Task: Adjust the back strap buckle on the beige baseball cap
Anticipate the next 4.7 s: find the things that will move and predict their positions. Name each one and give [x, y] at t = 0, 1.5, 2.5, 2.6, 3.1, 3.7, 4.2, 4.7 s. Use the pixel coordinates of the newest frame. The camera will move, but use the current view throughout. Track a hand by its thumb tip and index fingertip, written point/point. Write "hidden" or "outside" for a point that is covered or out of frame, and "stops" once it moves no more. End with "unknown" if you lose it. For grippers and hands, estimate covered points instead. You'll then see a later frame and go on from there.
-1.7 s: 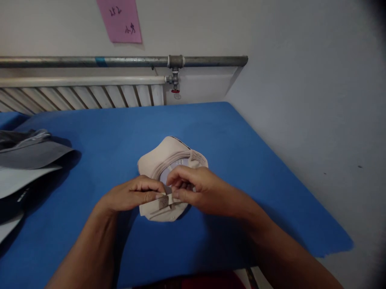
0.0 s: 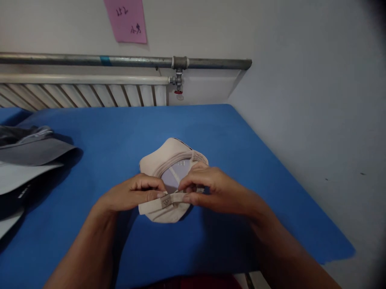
left hand: [165, 193]/[163, 203] [170, 201]/[171, 206] [159, 186]/[160, 196] [155, 205]/[166, 201] [161, 198]/[168, 200] [162, 193]/[167, 197] [172, 212]/[168, 212] [175, 195]/[180, 188]
right hand: [183, 197]/[180, 195] [183, 187]/[183, 194] [176, 191]/[172, 185] [178, 188]/[175, 183] [170, 203]/[164, 192] [174, 200]/[173, 201] [171, 202]/[173, 205] [179, 190]/[181, 195]

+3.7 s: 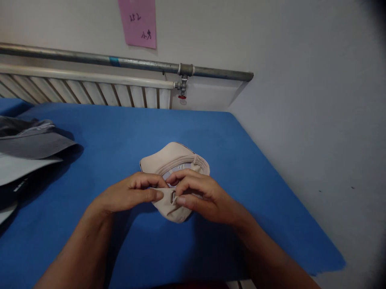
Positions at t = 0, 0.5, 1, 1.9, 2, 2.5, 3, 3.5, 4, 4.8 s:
left hand: [165, 195]/[169, 198] [173, 214]/[168, 214] [177, 197]/[181, 190] [177, 189]/[176, 177] [178, 188]/[176, 178] [178, 186]/[175, 179] [174, 179]/[172, 180] [174, 177]/[168, 173] stops
right hand: [177, 202]/[176, 203] [173, 204]/[175, 207] [181, 193]/[183, 198] [184, 186]/[185, 190] [184, 186]/[185, 189] [177, 186]/[181, 188] [180, 191]/[177, 192] [180, 184]/[180, 188] [184, 182]/[179, 186] [180, 182]/[173, 186]

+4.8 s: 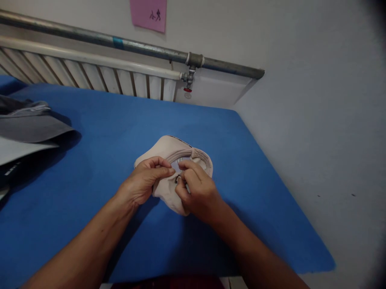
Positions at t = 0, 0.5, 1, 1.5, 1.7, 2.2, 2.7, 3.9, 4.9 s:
right hand: [183, 177]/[176, 181] [181, 176]/[178, 183] [178, 180]/[176, 181] [182, 178]/[181, 182] [183, 178]/[182, 184] [177, 180]/[182, 180] [177, 184]/[181, 180] [184, 182]/[179, 185] [182, 183]/[179, 180]

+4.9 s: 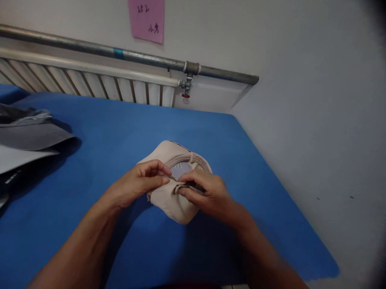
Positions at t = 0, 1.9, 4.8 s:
beige baseball cap: [176, 179] [152, 206] [159, 192]
left hand: [171, 177]/[170, 175] [98, 164]/[102, 179] unknown
right hand: [180, 188]/[178, 186] [215, 184]/[214, 185] [183, 170]/[186, 177]

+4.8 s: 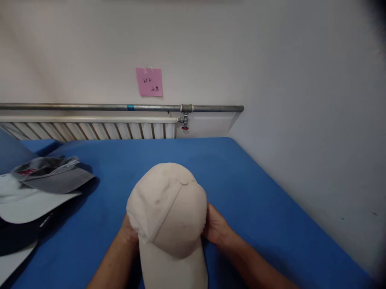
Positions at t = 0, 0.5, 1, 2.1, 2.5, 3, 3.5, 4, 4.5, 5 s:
beige baseball cap: [169, 225] [179, 210] [180, 212] [175, 195] [182, 190] [181, 192] [182, 203] [184, 206] [183, 209] [181, 216]
right hand: [190, 199]/[193, 207] [196, 192]/[193, 199] [202, 194]/[195, 203] [194, 177]/[193, 179] [214, 175]/[211, 168] [200, 193]/[188, 178] [200, 206]/[196, 208] [212, 200]/[206, 194] [201, 201]/[202, 195] [198, 202]/[200, 197]

